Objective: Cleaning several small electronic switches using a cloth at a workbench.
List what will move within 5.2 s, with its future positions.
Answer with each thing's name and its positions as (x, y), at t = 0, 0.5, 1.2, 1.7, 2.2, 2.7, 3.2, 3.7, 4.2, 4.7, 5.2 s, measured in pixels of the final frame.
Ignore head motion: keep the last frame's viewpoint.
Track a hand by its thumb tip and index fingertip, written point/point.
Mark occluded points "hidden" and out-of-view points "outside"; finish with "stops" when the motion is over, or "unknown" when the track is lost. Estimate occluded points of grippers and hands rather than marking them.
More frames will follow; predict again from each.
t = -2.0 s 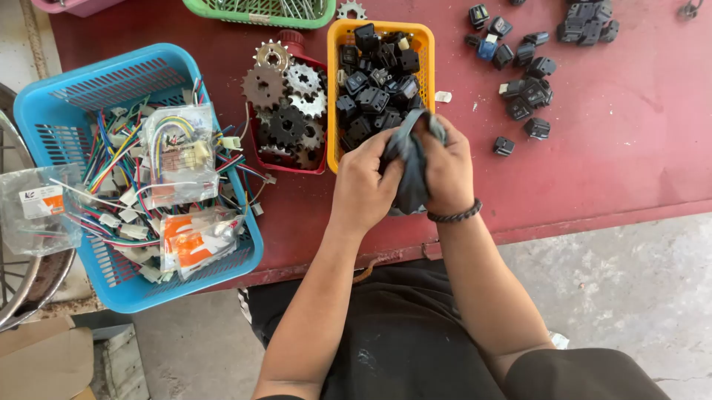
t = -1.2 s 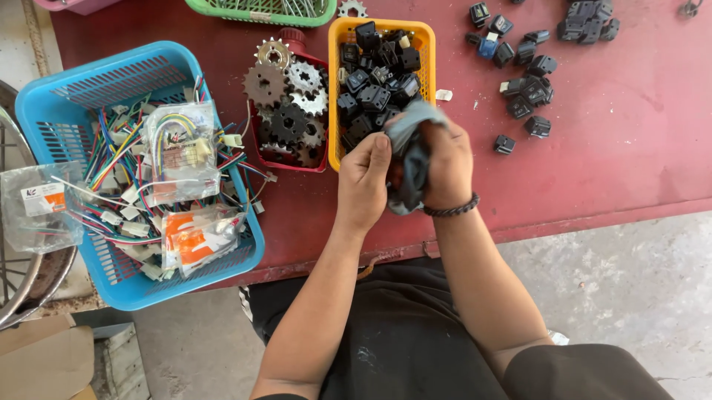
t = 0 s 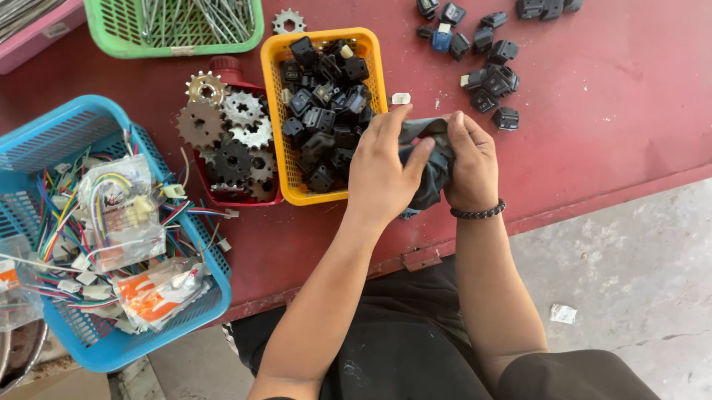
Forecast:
grey-blue cloth: (431, 164) (427, 171) (433, 167) (438, 166) (449, 158) (464, 146) (432, 167) (358, 176) (332, 192) (346, 204) (391, 206)
small black switch: (458, 46) (458, 46) (458, 46) (458, 46) (458, 46) (471, 34) (417, 88) (339, 152) (326, 182) (324, 178) (323, 163)
left hand: (429, 141)/(411, 106) (443, 119)/(441, 117) (445, 88)/(441, 70) (450, 100)/(462, 62) (480, 70)/(482, 46) (467, 40)/(475, 28) (432, 96)/(432, 69) (347, 155)/(354, 132) (338, 195)/(331, 156) (328, 185)/(334, 163) (307, 161)/(324, 147)
right hand: (461, 116)/(438, 118) (439, 143)/(441, 148) (450, 124)/(447, 104) (468, 108)/(453, 100) (511, 80)/(494, 59) (526, 66)/(520, 52) (442, 100)/(435, 91) (340, 177)/(361, 184) (322, 199)/(332, 199) (348, 187)/(348, 190) (320, 217)/(320, 201)

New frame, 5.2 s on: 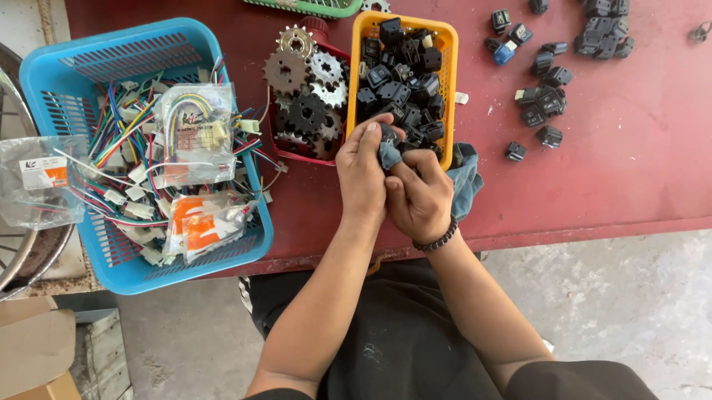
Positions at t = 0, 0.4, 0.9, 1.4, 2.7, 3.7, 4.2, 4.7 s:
grey-blue cloth: (458, 178) (434, 195) (495, 205) (506, 204) (445, 188) (502, 194) (510, 205) (492, 189)
small black switch: (388, 133) (401, 119) hidden hidden hidden hidden hidden hidden
small black switch: (515, 151) (515, 151) (523, 144) (529, 139) (427, 155) hidden hidden hidden
small black switch: (550, 137) (550, 137) (550, 137) (550, 137) (550, 137) (550, 137) (546, 141) (472, 130)
left hand: (375, 128)/(392, 118) (415, 125)/(389, 97) (504, 151)/(510, 132) (521, 151)/(518, 142) (440, 161)/(441, 140) (508, 133)/(501, 103) (544, 145)/(548, 132) (492, 128)/(495, 120)
right hand: (390, 177)/(385, 165) (453, 138)/(454, 137) (538, 144)/(529, 145) (563, 149)/(556, 148) (454, 157)/(449, 161) (555, 126)/(541, 131) (565, 147)/(558, 143) (515, 148)/(501, 157)

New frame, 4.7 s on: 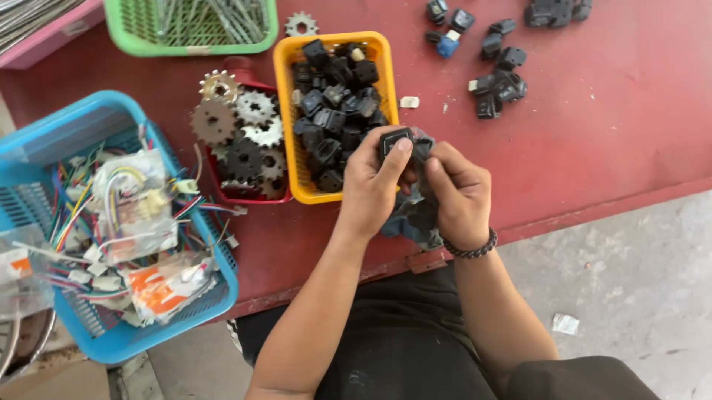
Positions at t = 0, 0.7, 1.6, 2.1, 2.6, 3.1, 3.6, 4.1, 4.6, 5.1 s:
grey-blue cloth: (416, 206) (348, 207) (347, 166) (409, 212) (435, 192) (418, 200) (418, 189) (401, 191) (351, 164) (388, 190)
small black switch: (395, 144) (340, 178) (333, 172) (330, 151) hidden hidden hidden hidden hidden hidden
small black switch: (487, 108) (487, 108) (487, 108) (487, 108) (483, 113) (421, 108) (421, 103) (364, 152) (346, 157) (350, 157)
left hand: (405, 144)/(411, 134) (350, 184)/(347, 184) (322, 161)/(336, 205) (340, 145)/(307, 129) (366, 156)/(329, 126) (417, 137)/(402, 114) (405, 136)/(393, 114) (344, 140)/(360, 136) (334, 142)/(348, 162) (323, 149)/(346, 139)
right hand: (431, 161)/(420, 171) (348, 204)/(352, 210) (348, 180)/(344, 171) (429, 130)/(432, 144) (470, 116)/(500, 113) (412, 131)/(443, 114) (414, 113)/(430, 95) (397, 167)/(397, 148) (355, 177)/(354, 140) (382, 159)/(398, 158)

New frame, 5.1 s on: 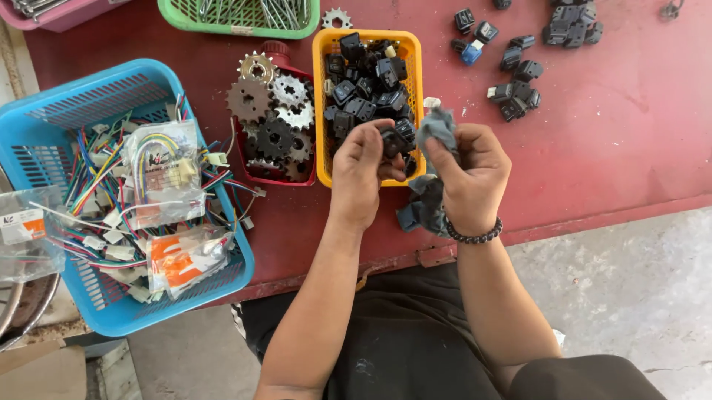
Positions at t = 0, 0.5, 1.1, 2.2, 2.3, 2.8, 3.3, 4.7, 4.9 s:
grey-blue cloth: (432, 172) (397, 173) (414, 197) (461, 184) (459, 185) (458, 186) (428, 183) (413, 192) (428, 193)
small black switch: (396, 139) (394, 148) (381, 172) hidden hidden hidden hidden hidden hidden
small black switch: (513, 109) (513, 109) (513, 109) (511, 119) (502, 125) (429, 153) (420, 172) hidden (399, 174)
left hand: (371, 129)/(391, 123) (397, 165)/(404, 136) (409, 174)/(403, 152) (448, 144)/(431, 116) (451, 149)/(436, 120) (424, 157)/(437, 142) (416, 170)/(435, 158) (417, 178)/(402, 183) (417, 176)/(415, 159)
right hand: (429, 142)/(445, 141) (416, 154)/(389, 148) (395, 156)/(398, 155) (494, 126)/(513, 110) (485, 129)/(505, 117) (522, 128)/(491, 135) (444, 144)/(430, 147) (410, 150)/(390, 154) (446, 146)/(420, 132)

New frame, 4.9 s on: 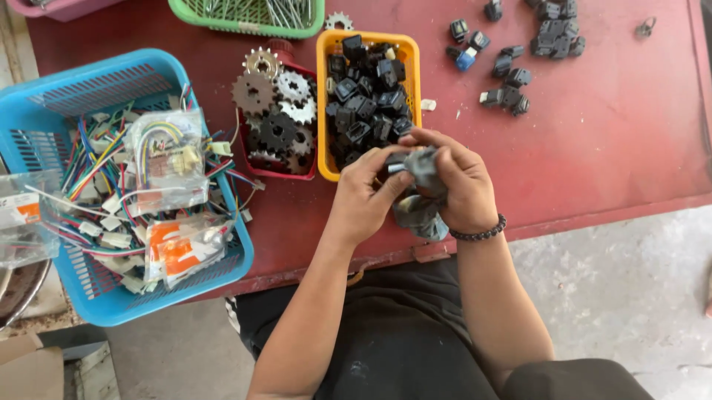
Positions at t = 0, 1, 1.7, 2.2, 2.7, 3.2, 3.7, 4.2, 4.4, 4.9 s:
grey-blue cloth: (423, 189) (414, 168) (445, 156) (409, 169) (416, 166) (393, 175) (419, 165) (424, 171) (422, 182) (494, 140)
small black switch: (396, 168) (395, 174) (390, 157) hidden hidden hidden (394, 157) (405, 162) (388, 153) hidden
left hand: (413, 170)/(411, 155) (417, 184)/(405, 163) (404, 165)/(395, 148) (411, 173)/(397, 156) (389, 154)/(389, 144) (378, 161)/(382, 166) (389, 153)/(389, 144) (397, 161)/(394, 155) (377, 155)/(378, 149) (479, 143)/(475, 130)
right hand: (440, 144)/(415, 131) (398, 147)/(428, 146) (462, 122)/(479, 111) (404, 154)/(411, 149) (408, 169)/(417, 156) (387, 181)/(393, 172) (438, 163)/(437, 148) (408, 164)/(416, 157) (412, 154)/(420, 151) (483, 126)/(487, 130)

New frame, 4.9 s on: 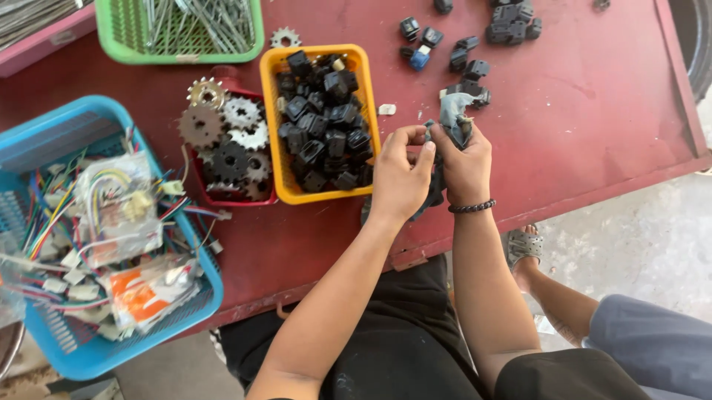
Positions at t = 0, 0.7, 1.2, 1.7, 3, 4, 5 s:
grey-blue cloth: (447, 139) (477, 150) (443, 144) (378, 172) (479, 159) (418, 178) (391, 189)
black switch with white connector: (452, 91) (451, 99) (393, 144) (335, 182) hidden hidden hidden
small black switch: (469, 89) (469, 89) (469, 89) (469, 89) (469, 89) (377, 170) (358, 196)
left hand: (429, 145)/(425, 131) (456, 106)/(446, 97) (380, 148)/(395, 128) (334, 189)/(345, 172) (465, 122)/(463, 98) (373, 168)/(374, 153) (359, 190)/(358, 174)
right hand: (434, 126)/(440, 129) (493, 127)/(491, 127) (448, 143)/(441, 128) (339, 196)/(350, 163) (510, 115)/(501, 128) (415, 157)/(413, 151) (395, 159)/(387, 161)

